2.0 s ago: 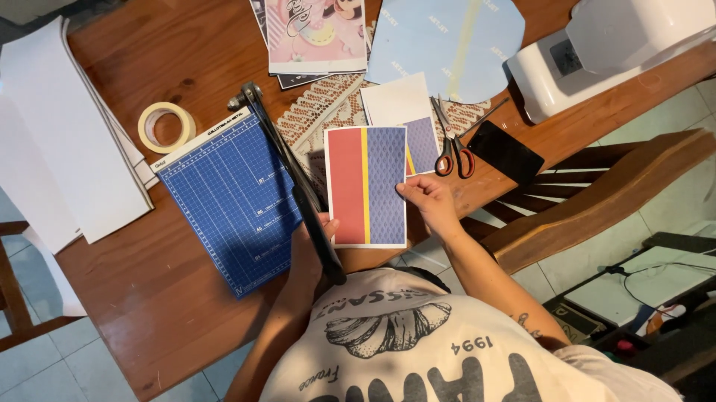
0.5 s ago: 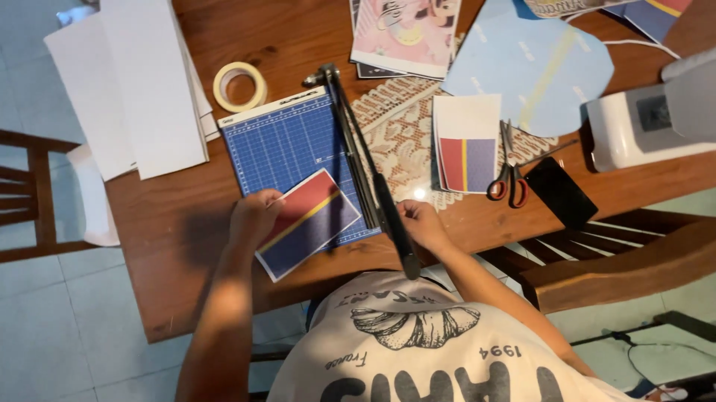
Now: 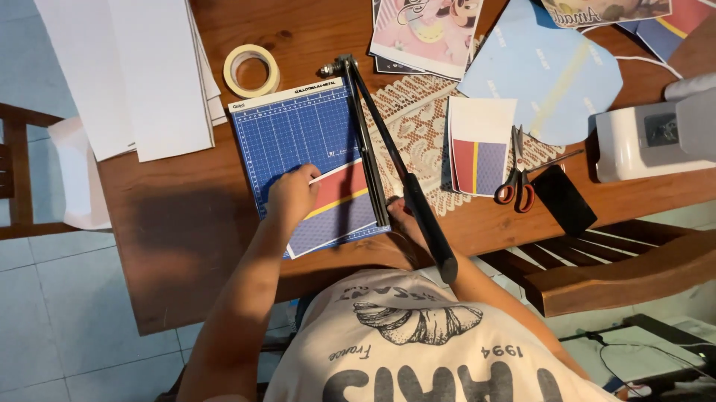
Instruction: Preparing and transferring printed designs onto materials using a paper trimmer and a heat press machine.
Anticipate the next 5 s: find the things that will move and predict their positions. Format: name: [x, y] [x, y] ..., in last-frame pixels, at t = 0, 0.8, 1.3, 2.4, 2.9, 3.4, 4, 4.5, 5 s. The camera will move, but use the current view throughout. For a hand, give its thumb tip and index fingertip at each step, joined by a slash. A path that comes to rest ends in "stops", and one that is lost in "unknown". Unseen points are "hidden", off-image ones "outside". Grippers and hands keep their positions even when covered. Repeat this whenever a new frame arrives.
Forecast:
red, yellow and blue printed sheet: [330, 208] [328, 198] [327, 191] [326, 191] [325, 189] [325, 190] [325, 189] [321, 189] [319, 187]
left hand: [317, 184]/[319, 179] [356, 200]/[349, 169] [357, 199]/[349, 166] [357, 198]/[349, 165] [357, 198]/[349, 165] stops
right hand: [387, 203]/[390, 207] [383, 190]/[387, 195] [370, 143]/[373, 151] [370, 141]/[373, 148] [371, 143]/[376, 153] [369, 141]/[377, 159] [371, 144]/[380, 160] [409, 161]/[400, 142] [394, 264]/[407, 227]

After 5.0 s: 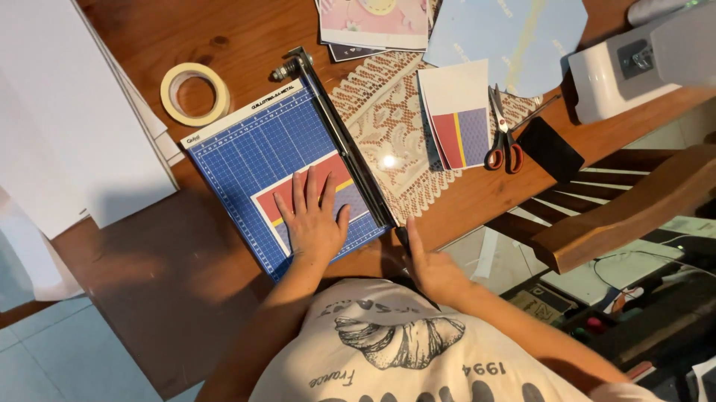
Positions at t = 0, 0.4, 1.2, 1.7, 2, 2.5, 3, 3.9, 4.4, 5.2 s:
red, yellow and blue printed sheet: [310, 203] [313, 204] [344, 202] [342, 200] [332, 194] [311, 176] [320, 171] [288, 175] [287, 186] [437, 204]
red, yellow and blue printed sheet: hidden hidden [566, 135] [566, 135] [566, 135] [491, 99] [471, 158] [444, 152] [430, 151] [442, 145]
half-blank printed sheet: [456, 115] [456, 115] [456, 115] [469, 102] [515, 45] [530, 49] stops
blue guillotine paper trimmer: [285, 178] [285, 178] [285, 178] [285, 178] [282, 174] [264, 155] [269, 146] stops
left hand: [347, 206]/[331, 175] [346, 206]/[331, 174] [367, 223]/[342, 187] [377, 242]/[348, 205] [367, 234]/[339, 198] [329, 228]/[326, 182] [311, 182]/[275, 159] [241, 179]/[236, 185] [234, 192]/[228, 202] [380, 241]/[376, 222]
right hand: [409, 264]/[413, 222] [440, 256]/[422, 223] [452, 188]/[459, 172] [501, 133]/[501, 117] [524, 92]/[532, 56] [470, 136]/[478, 134] [471, 138]/[467, 133] [467, 138]/[466, 120] [464, 137]/[465, 120] [434, 211]/[441, 193]

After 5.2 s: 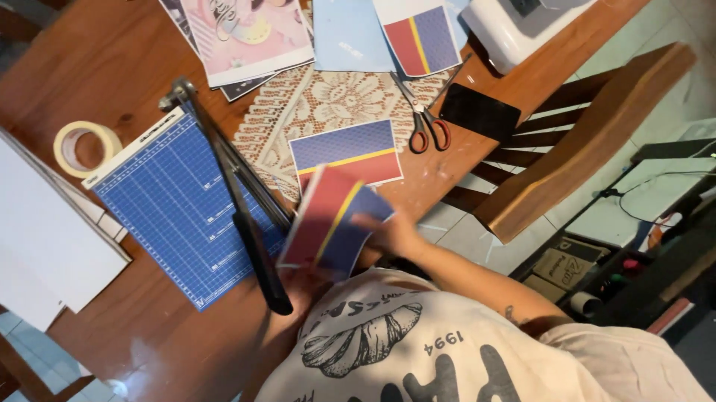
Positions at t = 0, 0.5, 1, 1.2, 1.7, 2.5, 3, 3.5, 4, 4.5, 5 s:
red, yellow and blue printed sheet: [333, 222] [441, 139] [423, 168] [422, 167] [426, 167] [427, 164] [442, 153] stops
red, yellow and blue printed sheet: [346, 154] [342, 157] [323, 151] [323, 151] [323, 150] [323, 147] [316, 148] [314, 154] [349, 176] [356, 236] [278, 314]
blue guillotine paper trimmer: [188, 205] [188, 205] [188, 205] [188, 205] [188, 205] [188, 205] [190, 214] [204, 205] [204, 205] [186, 200] [163, 178]
roll of masking tape: [87, 148] [87, 148] [87, 148] [87, 148] [87, 148] [87, 148] [87, 148] [64, 151] [32, 127] [195, 241] [180, 227]
left hand: [314, 264]/[308, 246] [387, 193]/[387, 167] [367, 176]/[362, 161] [366, 175]/[365, 157] [365, 175]/[365, 158] [365, 171]/[365, 154] [280, 245]/[270, 234] [118, 158]/[95, 162] [88, 128]/[64, 131] [267, 262]/[215, 234] [233, 237]/[187, 213]
right hand: [355, 221]/[364, 200] [453, 113]/[449, 94] [404, 136]/[407, 137] [402, 136]/[408, 137] [403, 136]/[405, 139] [404, 132]/[408, 133] [366, 139]/[364, 97] [360, 195]/[355, 192] [382, 229]/[381, 220] [399, 266]/[398, 264] [333, 325]/[323, 305]

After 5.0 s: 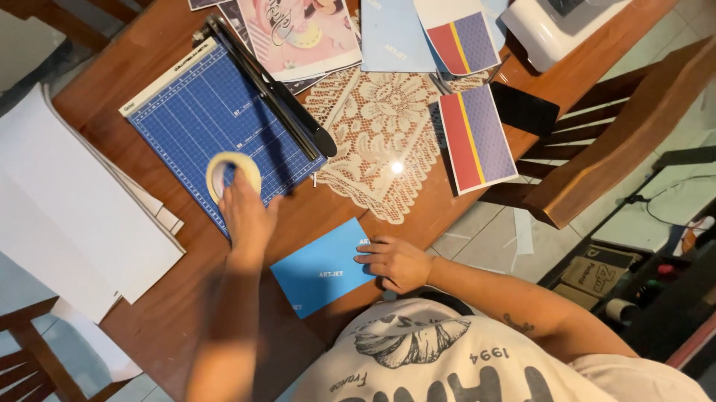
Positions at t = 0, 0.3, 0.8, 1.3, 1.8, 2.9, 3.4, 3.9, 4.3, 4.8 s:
red, yellow and blue printed sheet: [324, 268] [320, 286] stops
blue guillotine paper trimmer: [222, 134] [228, 151] stops
roll of masking tape: [234, 179] [258, 247] [320, 259] [357, 258] [366, 261] [377, 275] [356, 269] [343, 267] [335, 272] [218, 293]
strip of masking tape: hidden hidden hidden hidden hidden hidden [389, 281] [377, 290] [370, 298] [406, 259]
left hand: [277, 202]/[238, 170] [284, 253]/[256, 243] [349, 275]/[328, 260] [394, 290]/[363, 245] [393, 293]/[378, 254] [398, 295]/[376, 251] [367, 287]/[364, 280] [349, 285]/[357, 271] [338, 291]/[346, 270] [243, 278]/[222, 277]
right hand: [380, 282]/[366, 269] [318, 220]/[303, 197] [405, 256]/[403, 237] [375, 280]/[372, 246] [409, 301]/[400, 294] [396, 292]/[390, 278] [413, 276]/[415, 276] [405, 307]/[404, 307] [394, 319]/[391, 316] [429, 237]/[436, 238]

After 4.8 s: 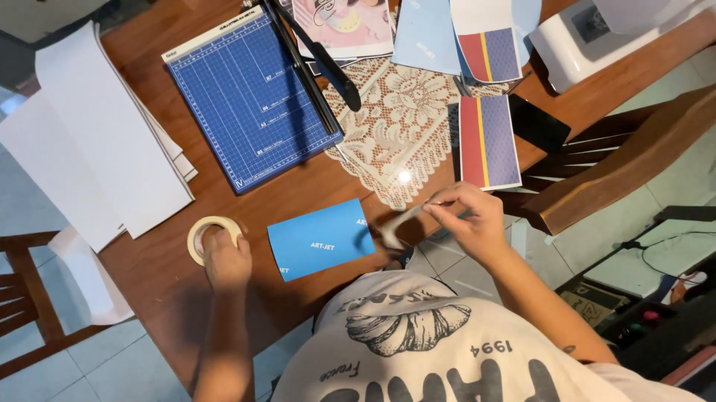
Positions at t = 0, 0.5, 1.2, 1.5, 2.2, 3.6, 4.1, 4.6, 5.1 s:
red, yellow and blue printed sheet: [321, 240] [316, 233] [332, 233] [332, 233] [336, 232] [334, 234] [336, 233] [327, 231] [320, 226]
strip of masking tape: [401, 221] [408, 210] [351, 215] [316, 192] [316, 189] [315, 192] stops
thin white paper offcut: hidden hidden [341, 152] [341, 152] [341, 152] [341, 152] [341, 152] [377, 178] [410, 201]
left hand: [241, 233]/[221, 228] [339, 240]/[318, 221] [328, 230]/[327, 234] [295, 204]/[294, 211] [299, 200]/[295, 208] [324, 238]/[297, 216] [363, 280]/[346, 245] [325, 266]/[330, 249] [305, 252]/[315, 237]
right hand: [426, 205]/[432, 206] [430, 201]/[438, 199] [369, 201]/[378, 198] [337, 182]/[343, 181] [334, 179]/[340, 178] [354, 223]/[360, 198] [357, 229]/[365, 219] [343, 181]/[339, 159] [373, 198]/[380, 179]

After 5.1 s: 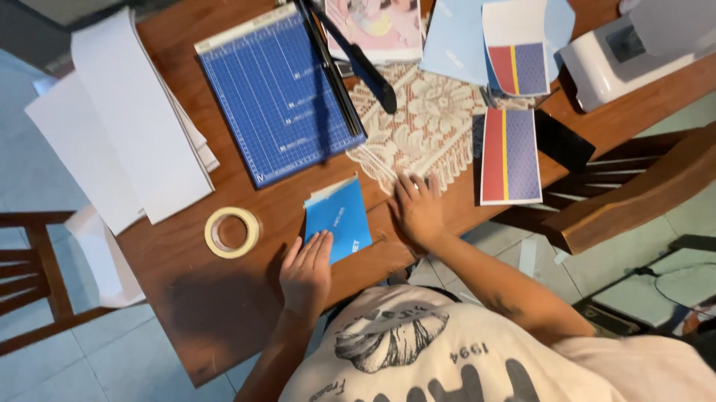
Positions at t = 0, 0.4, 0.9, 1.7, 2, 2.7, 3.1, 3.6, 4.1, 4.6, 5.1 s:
red, yellow and blue printed sheet: [510, 156] [510, 156] [510, 156] [510, 156] [508, 151] [447, 199] [458, 208] [456, 250] [458, 261] [447, 254] [425, 251]
red, yellow and blue printed sheet: [337, 222] [343, 224] [340, 221] [341, 218] [334, 216] [343, 212] [343, 212] [345, 213] [373, 199] [409, 164] [407, 149]
strip of masking tape: [330, 191] [355, 195] [383, 200] [391, 200] [391, 200] [391, 200] [391, 200] [391, 200] [405, 239] [422, 214] [417, 202]
thin white paper offcut: [426, 205] [449, 224] [444, 223] [465, 251] hidden hidden hidden hidden hidden hidden hidden
left hand: [320, 247]/[330, 232] [302, 259]/[308, 249] [313, 238]/[305, 239] [377, 229]/[382, 192] [371, 230]/[373, 194] [405, 215]/[406, 199] [406, 220]/[412, 209] [376, 232]/[370, 210] [381, 234]/[397, 207] [400, 194]/[429, 178] [408, 225]/[405, 214]
right hand: [389, 199]/[397, 181] [467, 253]/[475, 253] [380, 192]/[380, 198] [471, 262]/[476, 258] [460, 177]/[491, 147] [451, 238]/[431, 227] [452, 249]/[442, 225] [452, 230]/[452, 225] [459, 233]/[459, 227] [457, 235]/[458, 234] [441, 234]/[441, 232]

